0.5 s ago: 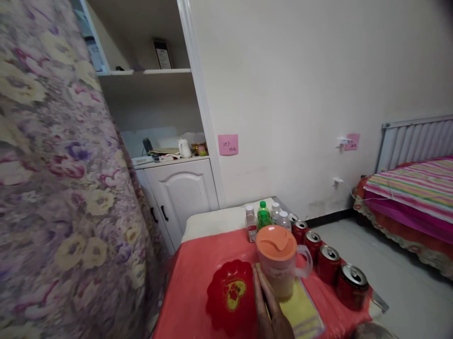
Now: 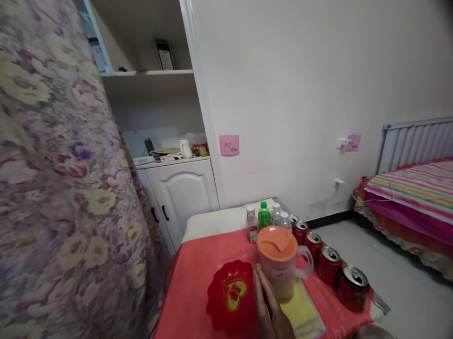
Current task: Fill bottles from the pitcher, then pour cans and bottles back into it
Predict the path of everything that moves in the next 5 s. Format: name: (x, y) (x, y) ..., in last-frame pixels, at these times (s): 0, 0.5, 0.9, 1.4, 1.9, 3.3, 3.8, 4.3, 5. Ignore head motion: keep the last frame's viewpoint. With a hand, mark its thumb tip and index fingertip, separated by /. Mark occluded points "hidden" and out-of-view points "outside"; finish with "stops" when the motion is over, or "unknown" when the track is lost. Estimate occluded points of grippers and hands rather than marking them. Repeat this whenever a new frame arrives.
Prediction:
left hand: (272, 302)/(264, 278) (274, 303)/(267, 278) (277, 300)/(270, 276) (271, 304)/(259, 281) (265, 301)/(243, 269) (243, 285)/(218, 256) (246, 283)/(219, 256) (277, 320)/(268, 288) (283, 283)/(263, 241)

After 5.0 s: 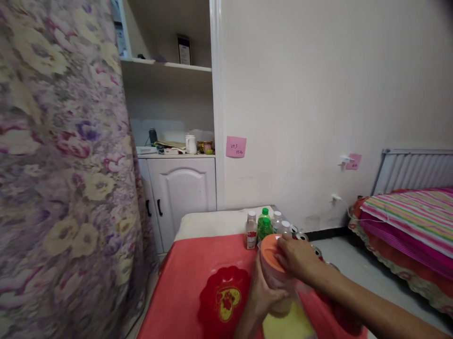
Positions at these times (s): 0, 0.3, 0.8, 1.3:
orange pitcher lid: (280, 253) (279, 253) (282, 236) (300, 237)
left hand: (285, 296)/(265, 249) (285, 297)/(266, 249) (286, 295)/(262, 247) (276, 295)/(256, 261)
right hand: (282, 253)/(281, 250) (280, 250)/(281, 251) (283, 231)/(285, 233) (300, 239)/(296, 238)

